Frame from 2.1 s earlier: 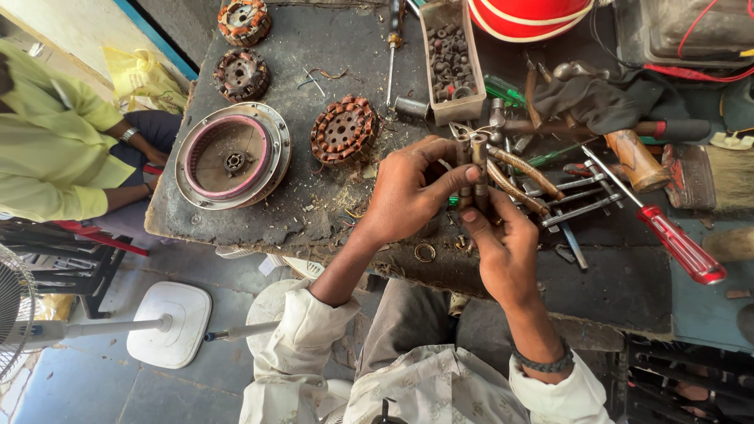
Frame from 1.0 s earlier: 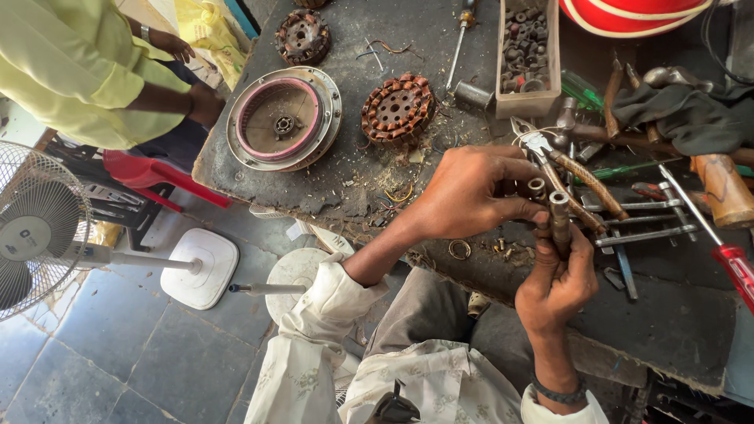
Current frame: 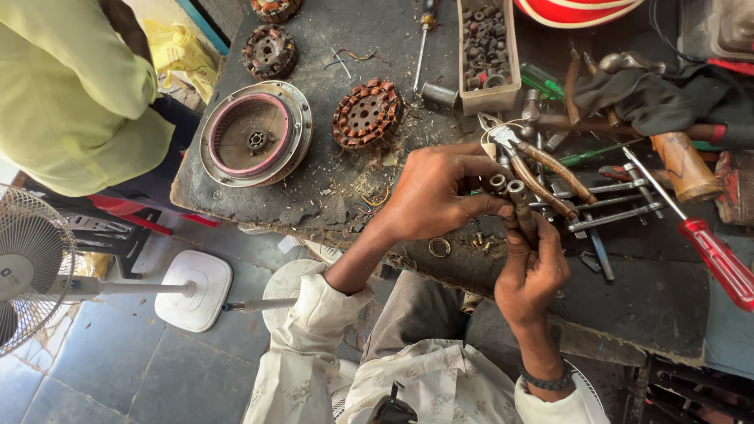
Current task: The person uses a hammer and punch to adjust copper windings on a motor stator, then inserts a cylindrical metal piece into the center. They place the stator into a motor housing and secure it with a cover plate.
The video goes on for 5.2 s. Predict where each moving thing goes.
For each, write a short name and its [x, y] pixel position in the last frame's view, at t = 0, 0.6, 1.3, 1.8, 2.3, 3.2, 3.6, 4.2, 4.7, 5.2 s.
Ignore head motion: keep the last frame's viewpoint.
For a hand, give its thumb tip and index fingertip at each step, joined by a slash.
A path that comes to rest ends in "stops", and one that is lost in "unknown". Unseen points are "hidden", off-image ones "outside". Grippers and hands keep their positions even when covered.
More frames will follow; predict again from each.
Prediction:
hollow steel motor shaft: [502, 198] [503, 196] [507, 197] [506, 196] [509, 196] [510, 188] [502, 201] [509, 203] [511, 209] [535, 210]
hollow steel motor shaft: [524, 213] [527, 213] [531, 209] [535, 205] [537, 203] [535, 198] [529, 202] [541, 203] [549, 202] [544, 195]
left hand: [504, 212]/[506, 175] [506, 213]/[508, 173] [510, 210]/[511, 173] [509, 208]/[512, 178] [509, 200]/[511, 170] [455, 128]/[464, 111] [465, 162]/[473, 146] [481, 169]/[487, 150] [485, 178]/[491, 161] [477, 170]/[487, 154]
right hand: [516, 230]/[528, 212] [520, 230]/[528, 213] [523, 230]/[533, 212] [524, 228]/[534, 209] [524, 227]/[535, 211] [521, 219]/[532, 207] [509, 220]/[532, 205] [518, 225]/[546, 209] [537, 226]/[577, 207] [564, 236]/[582, 224]

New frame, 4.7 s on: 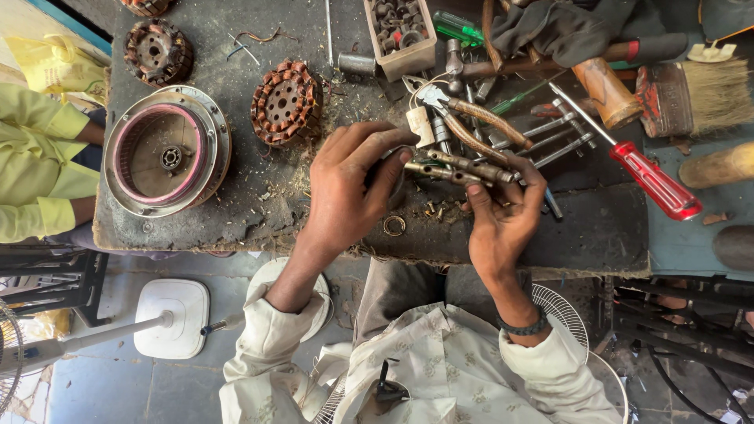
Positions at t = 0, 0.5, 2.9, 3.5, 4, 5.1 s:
hollow steel motor shaft: [445, 174] [467, 172] [426, 200] [428, 191] stops
hollow steel motor shaft: [471, 166] [459, 161] [435, 185] stops
large stator with bright copper windings: hidden hidden hidden hidden [317, 95] [320, 142]
crumpled newspaper wrapper: hidden hidden hidden [301, 92] [320, 102] [296, 124]
left hand: [403, 153]/[405, 134] [391, 149]/[397, 129] outside [224, 79]/[286, 68] [295, 120]/[309, 117] [247, 151]/[257, 123]
right hand: [475, 185]/[510, 157] [502, 191]/[516, 175] [424, 208]/[429, 197] [285, 86]/[275, 51] unknown

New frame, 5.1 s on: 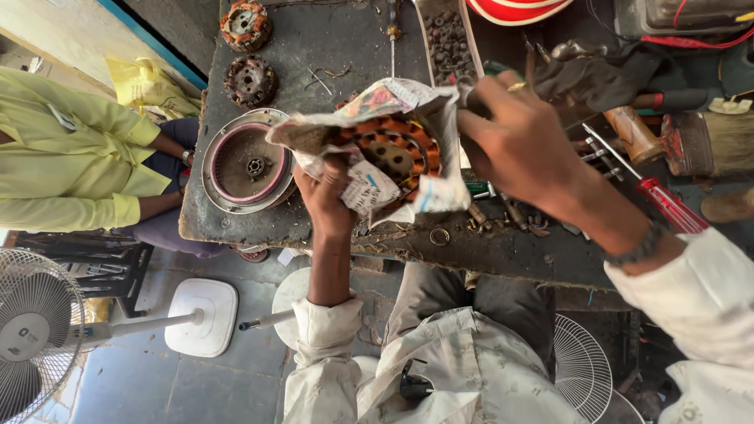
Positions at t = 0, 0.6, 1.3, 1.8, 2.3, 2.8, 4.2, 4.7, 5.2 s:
hollow steel motor shaft: [477, 214] [477, 214] [477, 214] [477, 214] [477, 214] [477, 214] [496, 167] [412, 138] [404, 148]
large stator with bright copper windings: [389, 159] [399, 157] [550, 153] [530, 179] [526, 203] [439, 207] [388, 134] [451, 145] [447, 156]
crumpled newspaper wrapper: [371, 141] [335, 92] [270, 74] stops
left hand: [330, 161]/[334, 139] [290, 141]/[315, 147] [455, 164]/[462, 136] [509, 188]/[500, 164] [450, 167]/[447, 138] [446, 286]/[428, 136] [347, 177]/[386, 116] [417, 209]/[449, 114] [415, 212]/[441, 121]
right hand: [469, 128]/[459, 114] [419, 167]/[433, 142] [518, 135]/[487, 161] [534, 141]/[493, 159] [535, 159]/[486, 167] [455, 184]/[419, 190] [520, 191]/[543, 175] [475, 172]/[490, 153] [468, 176]/[480, 159]

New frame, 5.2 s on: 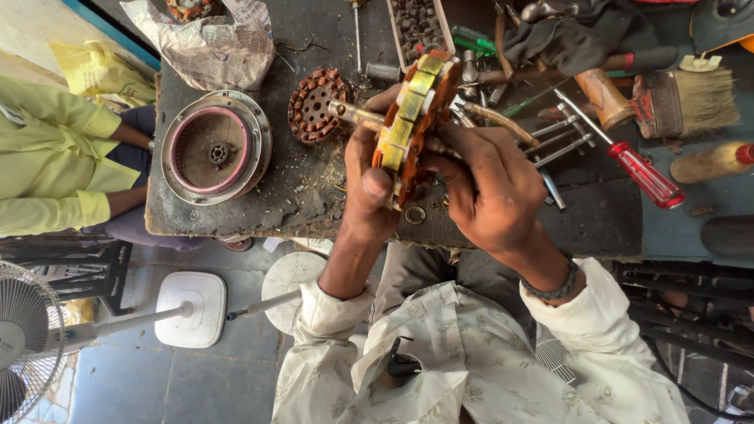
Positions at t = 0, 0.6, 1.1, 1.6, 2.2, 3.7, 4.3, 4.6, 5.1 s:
hollow steel motor shaft: [371, 120] [386, 129] [413, 157] [431, 162] [434, 155] [443, 135] [458, 155] [462, 124] [443, 132]
large stator with bright copper windings: [415, 126] [431, 123] [465, 158] [485, 168] [488, 162] [502, 150] [513, 162] [522, 146] [493, 153]
left hand: [381, 189]/[408, 88] [412, 199]/[410, 89] [474, 249]/[446, 125] [482, 269]/[445, 143] [486, 258]/[462, 154] [447, 206]/[383, 112] [485, 258]/[440, 223] [492, 237]/[458, 161] [484, 205]/[443, 158]
right hand: [439, 147]/[451, 127] [483, 140]/[465, 146] [444, 181]/[480, 117] [486, 179]/[449, 153] [508, 170]/[462, 147] [574, 111]/[520, 86] [599, 107]/[532, 106] [642, 96]/[548, 93] [625, 78]/[516, 107]

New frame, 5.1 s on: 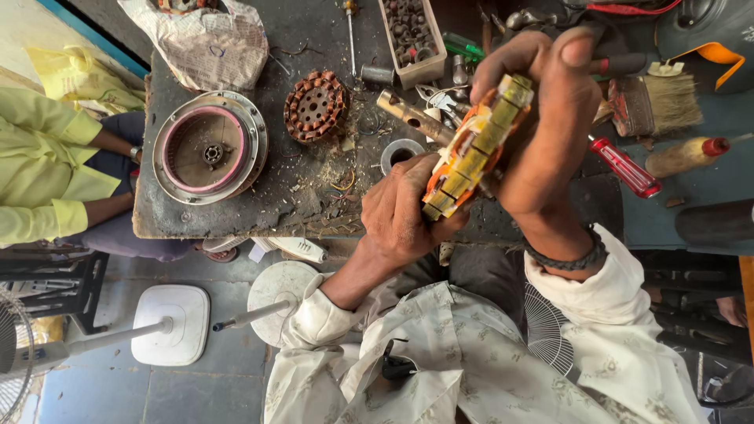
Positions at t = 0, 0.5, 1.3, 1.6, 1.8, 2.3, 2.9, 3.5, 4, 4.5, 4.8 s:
hollow steel motor shaft: [430, 127] [408, 126] [399, 150] [397, 152] [391, 150] [395, 155] [401, 164] [404, 155] stops
large stator with bright copper windings: [477, 147] [439, 145] [400, 152] [397, 157] [394, 158] [397, 163] [405, 163] [407, 156] stops
cylindrical steel punch: [377, 74] [377, 74] [377, 74] [377, 74] [377, 74] [377, 74] [377, 74] [377, 74] [379, 82] [324, 31] [382, 115]
left hand: [470, 198]/[431, 154] [465, 189]/[426, 148] [402, 177]/[409, 187] [397, 188]/[396, 192] [396, 194]/[392, 203] [391, 192]/[395, 209] [382, 173]/[380, 188] [349, 148]/[358, 167] [364, 95]/[371, 68] [348, 45]/[345, 41] [398, 130]/[385, 97]
right hand: [591, 67]/[496, 102] [483, 34]/[467, 88] [331, 122]/[389, 130] [329, 131]/[391, 132] [329, 138]/[388, 132] [358, 134]/[384, 131] [418, 126]/[415, 137] [458, 103]/[457, 115] [498, 103]/[500, 90] [570, 103]/[563, 93] [550, 87]/[558, 81]

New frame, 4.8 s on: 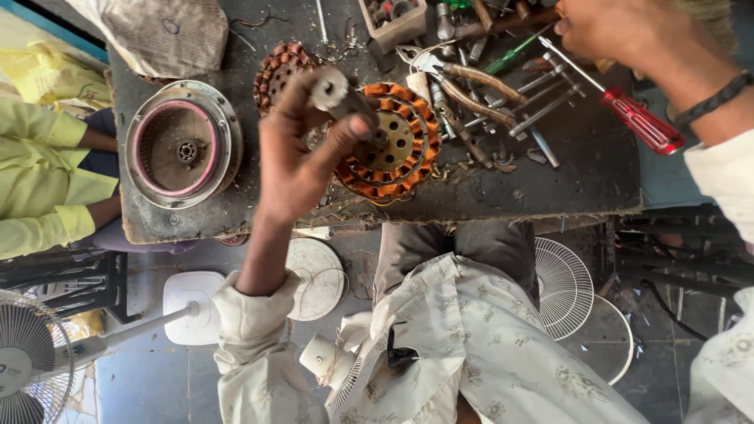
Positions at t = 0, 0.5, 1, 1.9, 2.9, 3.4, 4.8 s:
cylindrical steel punch: [343, 104] [366, 114] [372, 114] [378, 111] [370, 133] [375, 129] [385, 122]
ball-peen hammer with thick wooden handle: hidden hidden hidden hidden [458, 132] [481, 128] [480, 116]
left hand: [364, 120]/[346, 78] [383, 144]/[363, 96] [384, 133]/[369, 89] [388, 134]/[373, 90] [380, 150]/[374, 123] [387, 148]/[378, 119] [392, 145]/[376, 98]
right hand: [555, 28]/[566, 19] [566, 43]/[578, 27] [570, 52]/[584, 30] [512, 144]/[525, 104] [499, 180]/[510, 126] [470, 172]/[477, 120] [473, 179]/[499, 140]

